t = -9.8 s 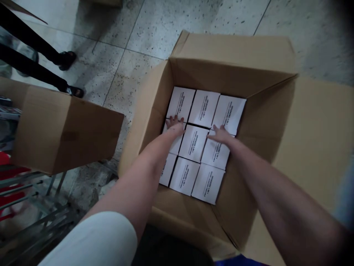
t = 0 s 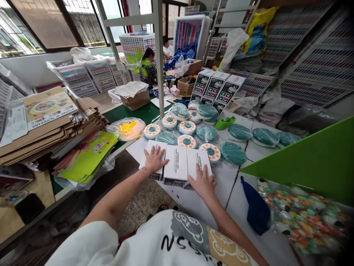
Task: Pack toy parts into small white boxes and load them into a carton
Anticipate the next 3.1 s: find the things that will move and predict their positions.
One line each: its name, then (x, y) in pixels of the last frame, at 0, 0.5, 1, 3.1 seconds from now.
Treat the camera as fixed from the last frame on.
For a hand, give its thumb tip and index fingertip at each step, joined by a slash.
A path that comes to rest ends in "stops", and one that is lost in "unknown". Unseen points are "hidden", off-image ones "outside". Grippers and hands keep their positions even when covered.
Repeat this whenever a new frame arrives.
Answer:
row of three white toy boxes: (176, 163) (176, 163) (176, 172) hidden
left hand: (169, 160)/(165, 150) (150, 153)/(152, 157) (152, 157)/(151, 161) unknown
right hand: (192, 176)/(200, 165) (201, 168)/(201, 170) (204, 178)/(200, 185) unknown

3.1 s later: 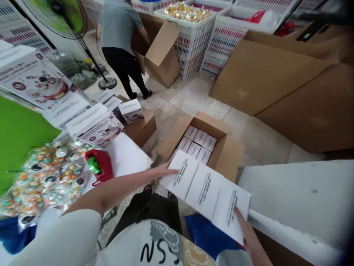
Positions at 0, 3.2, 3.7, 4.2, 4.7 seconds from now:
left hand: (180, 171)/(177, 163) outside unknown
right hand: (234, 206)/(229, 209) outside outside outside outside

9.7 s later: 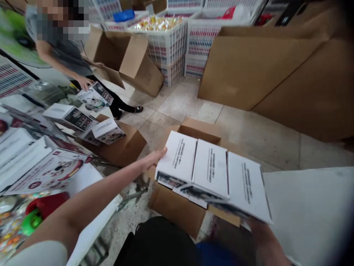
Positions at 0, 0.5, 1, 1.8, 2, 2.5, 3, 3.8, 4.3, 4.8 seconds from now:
row of three white toy boxes: (211, 170) (201, 145) (192, 156) (189, 159) (189, 159) (188, 156) (184, 157) (180, 159) (178, 159) hidden
left hand: (166, 148)/(170, 158) (177, 138)/(176, 140) (177, 158)/(173, 153) outside/(150, 258) (129, 252)/(135, 242) (124, 206)/(126, 191) (125, 204)/(124, 188) stops

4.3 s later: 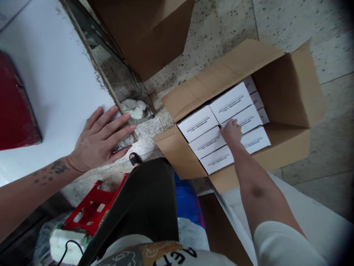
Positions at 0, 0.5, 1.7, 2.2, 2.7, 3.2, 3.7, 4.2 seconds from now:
row of three white toy boxes: (242, 121) hidden outside hidden hidden hidden hidden hidden
left hand: (131, 146)/(136, 126) (131, 147)/(136, 126) (89, 255)/(109, 239) outside outside outside outside outside

